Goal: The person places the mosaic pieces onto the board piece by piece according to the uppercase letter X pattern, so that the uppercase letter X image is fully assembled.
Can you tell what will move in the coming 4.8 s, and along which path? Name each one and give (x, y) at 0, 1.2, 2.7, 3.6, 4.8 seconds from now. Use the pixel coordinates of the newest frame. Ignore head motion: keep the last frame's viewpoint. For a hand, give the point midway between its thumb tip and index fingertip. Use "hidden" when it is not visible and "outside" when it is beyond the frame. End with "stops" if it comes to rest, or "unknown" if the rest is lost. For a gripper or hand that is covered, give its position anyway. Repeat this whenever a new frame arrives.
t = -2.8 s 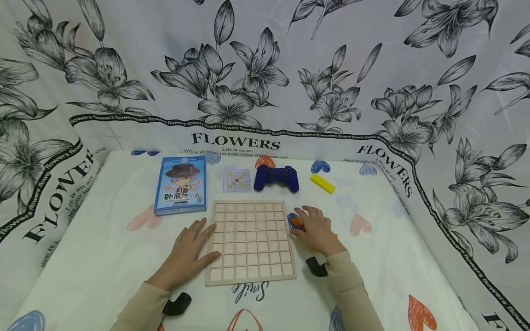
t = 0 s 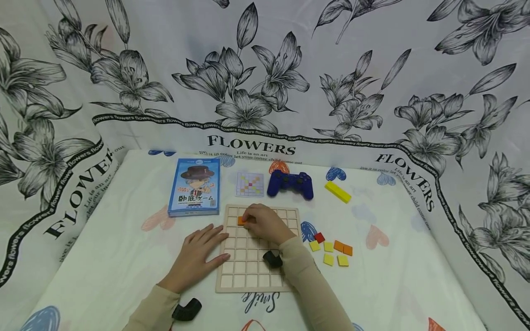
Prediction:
right hand: (236, 225) (279, 221) (346, 246) (341, 254) (345, 244)

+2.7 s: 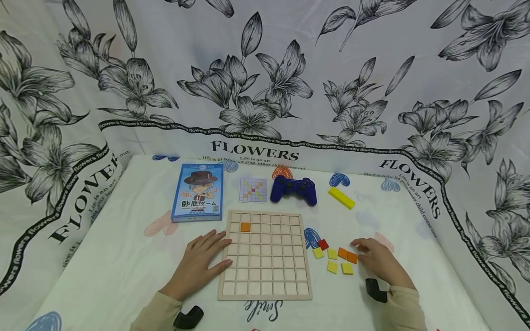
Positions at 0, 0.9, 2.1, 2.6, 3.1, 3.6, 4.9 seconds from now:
orange square tile: (352, 257) (351, 258) (351, 246) (320, 229) (293, 226) (285, 228) (286, 229)
right hand: (350, 253) (345, 261) (349, 250) (318, 235) (290, 231) (282, 231) (292, 233)

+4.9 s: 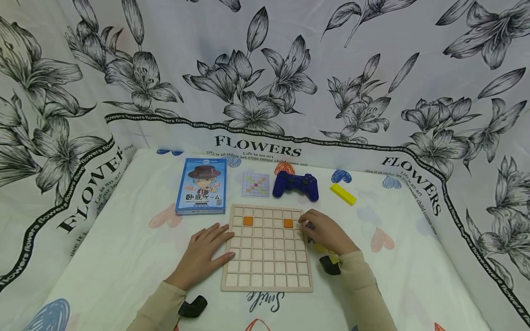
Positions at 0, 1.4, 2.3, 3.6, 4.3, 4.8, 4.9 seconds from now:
yellow square tile: hidden (332, 248) (312, 234) (258, 232) stops
right hand: (294, 228) (326, 251) (308, 238) (253, 234) (251, 234) (255, 236) (261, 237)

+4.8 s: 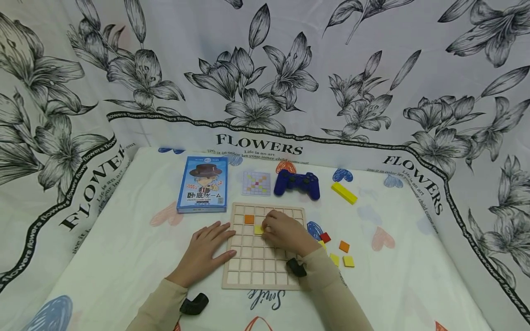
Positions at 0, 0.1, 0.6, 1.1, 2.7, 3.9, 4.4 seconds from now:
yellow square tile: (335, 259) (335, 259) (334, 260) (334, 261) (313, 239) (279, 230) (279, 231)
right hand: (256, 234) (263, 235) (312, 259) (324, 267) (310, 245) (275, 235) (274, 234)

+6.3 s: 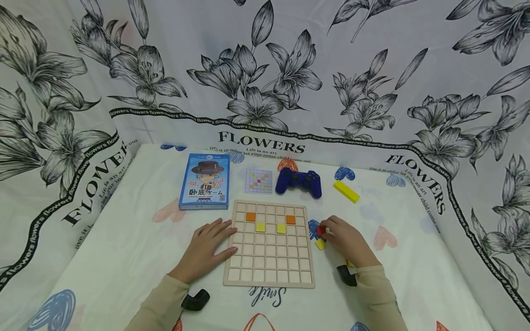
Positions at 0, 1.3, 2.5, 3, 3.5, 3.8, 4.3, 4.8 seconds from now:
red square tile: (321, 230) (268, 238) stops
orange square tile: (345, 245) (345, 245) (345, 245) (345, 245) (345, 245) (346, 244) (345, 243) (311, 232)
right hand: (315, 234) (262, 241) (264, 242) (301, 236) (338, 250) (339, 249) (340, 247) (308, 239)

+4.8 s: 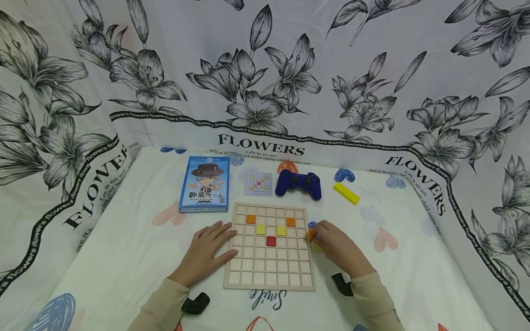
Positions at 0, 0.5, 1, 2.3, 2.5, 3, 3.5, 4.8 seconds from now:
orange square tile: (311, 234) (269, 243) (259, 252) stops
yellow square tile: (353, 264) (353, 264) (353, 264) (352, 264) (352, 264) (356, 263) (343, 250) (282, 253)
right hand: (308, 241) (265, 251) (254, 256) (321, 261) (342, 266) (347, 265) (332, 253) (273, 256)

